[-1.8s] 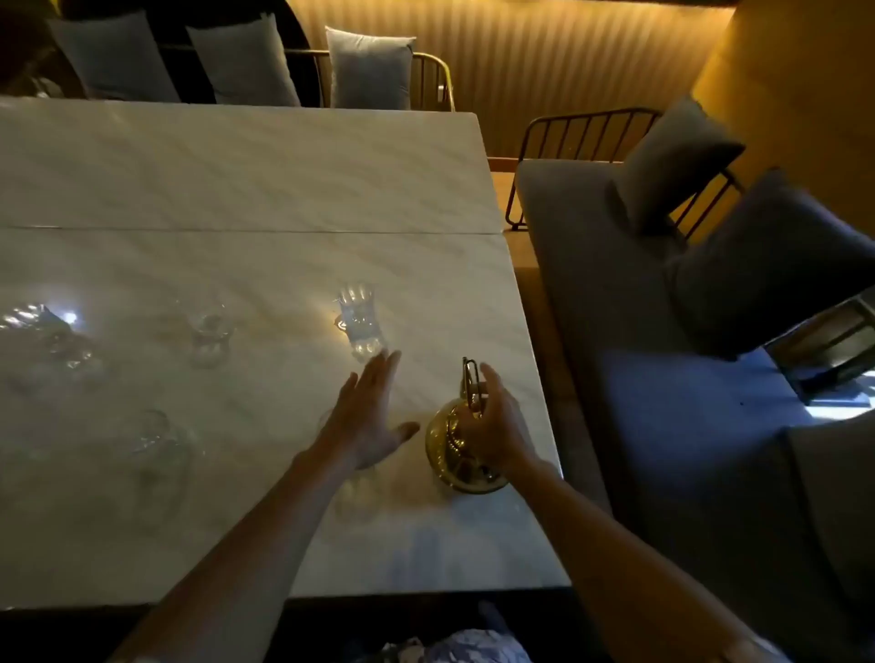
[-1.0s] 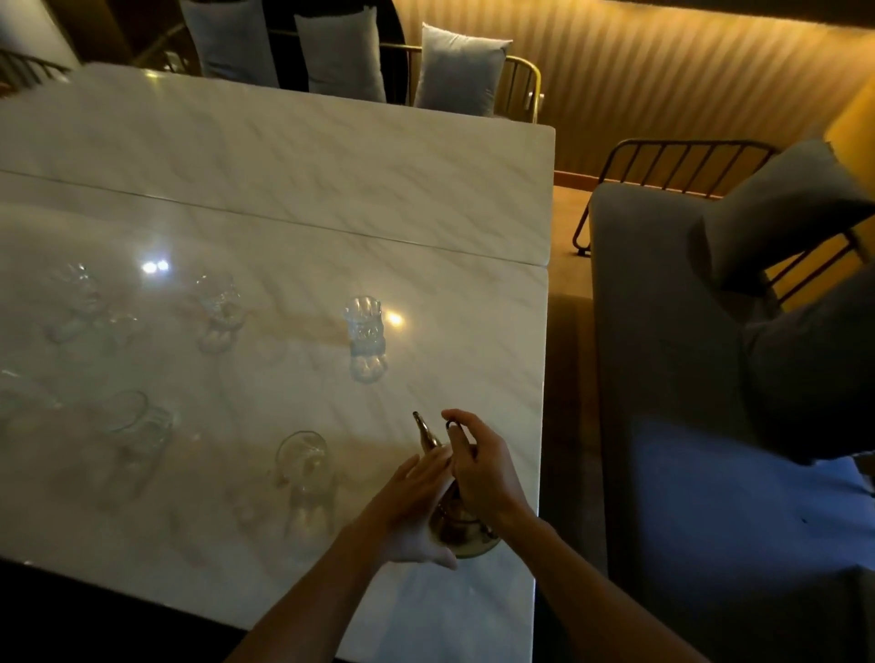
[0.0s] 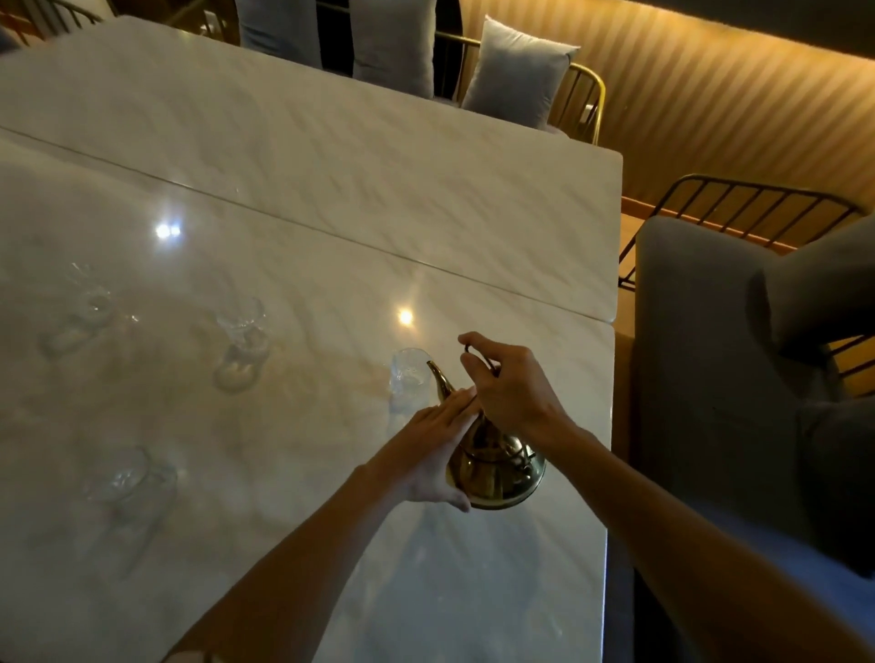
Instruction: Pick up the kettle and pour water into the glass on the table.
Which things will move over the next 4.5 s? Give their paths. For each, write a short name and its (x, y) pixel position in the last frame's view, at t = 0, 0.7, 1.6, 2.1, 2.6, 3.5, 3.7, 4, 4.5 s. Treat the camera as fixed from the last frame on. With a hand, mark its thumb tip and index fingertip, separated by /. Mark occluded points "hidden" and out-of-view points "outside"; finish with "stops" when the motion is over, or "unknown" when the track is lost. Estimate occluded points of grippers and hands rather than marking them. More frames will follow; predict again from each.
gold metal kettle: (495, 458) (484, 446) (480, 448) (483, 450) (486, 450) (487, 449) (489, 450) (486, 445) (489, 476)
left hand: (482, 507)/(485, 390) (476, 497)/(474, 388) (470, 499)/(472, 392) (474, 500)/(474, 395) (475, 500)/(474, 398) (475, 500)/(475, 398) (475, 500)/(478, 396) (472, 497)/(476, 387) (471, 526)/(475, 404)
right hand: (467, 350)/(459, 329) (446, 345)/(442, 327) (440, 345)/(438, 326) (443, 345)/(441, 329) (445, 343)/(443, 326) (447, 342)/(444, 325) (449, 343)/(446, 323) (456, 338)/(453, 317) (468, 369)/(464, 333)

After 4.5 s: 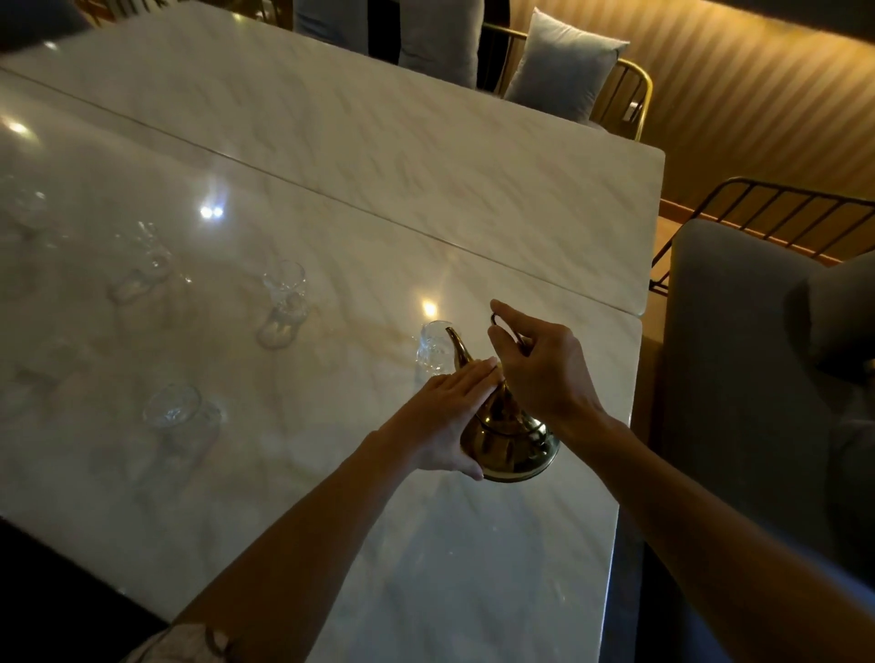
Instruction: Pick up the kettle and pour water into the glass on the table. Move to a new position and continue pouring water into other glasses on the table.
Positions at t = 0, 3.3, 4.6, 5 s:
gold metal kettle: (509, 431) (490, 602) (485, 614) (463, 549)
left hand: (487, 481)/(500, 368) outside/(451, 526) outside/(451, 518) (451, 600)/(424, 445)
right hand: (498, 325)/(496, 293) (385, 508)/(370, 479) (407, 503)/(393, 460) (397, 427)/(380, 384)

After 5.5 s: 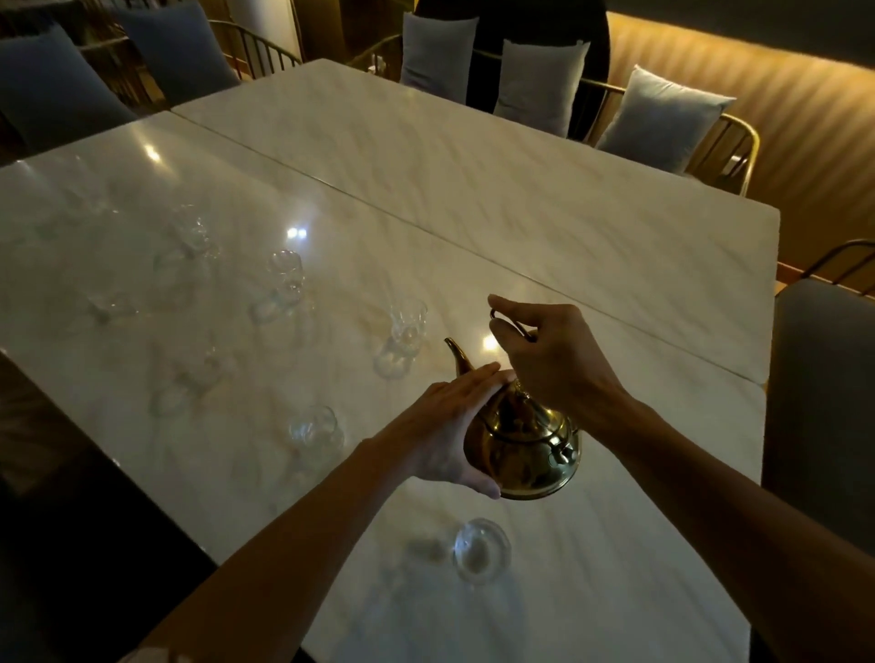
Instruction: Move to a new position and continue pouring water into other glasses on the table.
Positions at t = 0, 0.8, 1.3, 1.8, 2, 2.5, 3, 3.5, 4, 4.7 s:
gold metal kettle: (525, 440) (456, 347) (457, 345) (459, 346) (460, 345) (460, 342) (460, 342) (461, 344) (458, 345) (444, 351)
left hand: (503, 492)/(512, 365) (448, 390)/(456, 316) (448, 385)/(456, 318) (448, 385)/(453, 318) (449, 383)/(454, 317) (450, 381)/(453, 315) (449, 381)/(453, 314) (450, 380)/(455, 314) (446, 383)/(454, 319) (437, 400)/(449, 312)
right hand: (499, 316)/(492, 287) (427, 258)/(428, 247) (423, 263)/(425, 256) (424, 265)/(423, 257) (424, 265)/(424, 256) (423, 265)/(421, 256) (421, 265)/(421, 258) (422, 266)/(422, 261) (426, 264)/(424, 257) (432, 263)/(436, 245)

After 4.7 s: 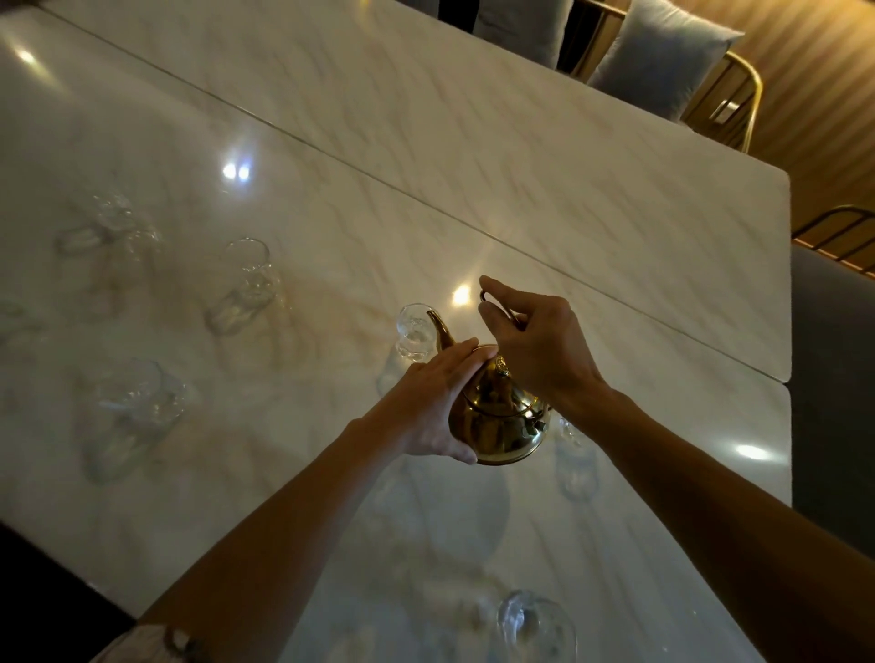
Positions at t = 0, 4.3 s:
gold metal kettle: (498, 411) (471, 626)
left hand: (482, 464)/(489, 344) outside/(433, 546)
right hand: (487, 300)/(486, 269) (340, 511)/(336, 488)

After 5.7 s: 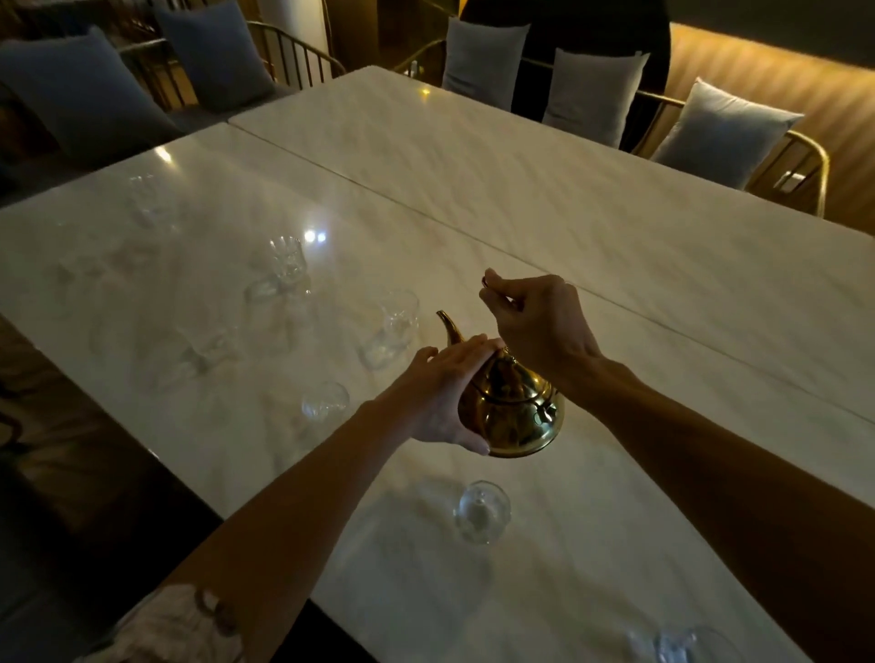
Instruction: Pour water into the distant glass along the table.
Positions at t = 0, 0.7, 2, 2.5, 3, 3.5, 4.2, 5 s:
gold metal kettle: (511, 403) (451, 337) (450, 325) (460, 329) (459, 327) (459, 325) (453, 334) (431, 354)
left hand: (493, 449)/(499, 343) (440, 374)/(447, 302) (441, 362)/(446, 299) (446, 364)/(453, 302) (448, 363)/(453, 301) (446, 362)/(452, 298) (439, 371)/(449, 309) (429, 400)/(427, 314)
right hand: (488, 290)/(490, 271) (422, 253)/(420, 234) (410, 250)/(413, 251) (416, 257)/(419, 258) (418, 254)/(421, 256) (416, 251)/(420, 255) (419, 248)/(423, 247) (394, 267)/(391, 241)

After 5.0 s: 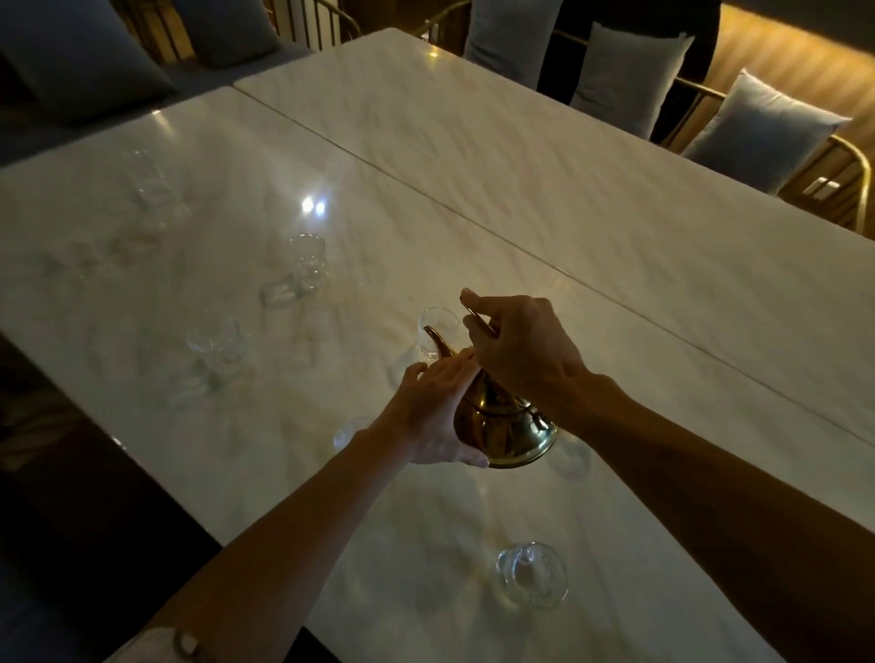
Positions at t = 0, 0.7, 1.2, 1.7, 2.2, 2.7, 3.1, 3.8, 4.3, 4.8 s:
gold metal kettle: (503, 416) (485, 502) (478, 504) (483, 505) (486, 503) (487, 503) (488, 504) (486, 510) (481, 522) (469, 499)
left hand: (494, 463)/(490, 359) (487, 560)/(456, 438) (479, 564)/(446, 445) (482, 567)/(451, 446) (484, 569)/(453, 446) (484, 573)/(455, 445) (483, 571)/(455, 449) (481, 576)/(454, 450) (477, 582)/(455, 461) (450, 550)/(447, 424)
right hand: (469, 315)/(464, 281) (391, 400)/(378, 374) (384, 408)/(385, 405) (385, 408)/(392, 400) (386, 409)/(392, 400) (388, 410)/(391, 400) (385, 413)/(390, 400) (381, 413)/(389, 406) (387, 417)/(391, 407) (409, 381)/(397, 335)

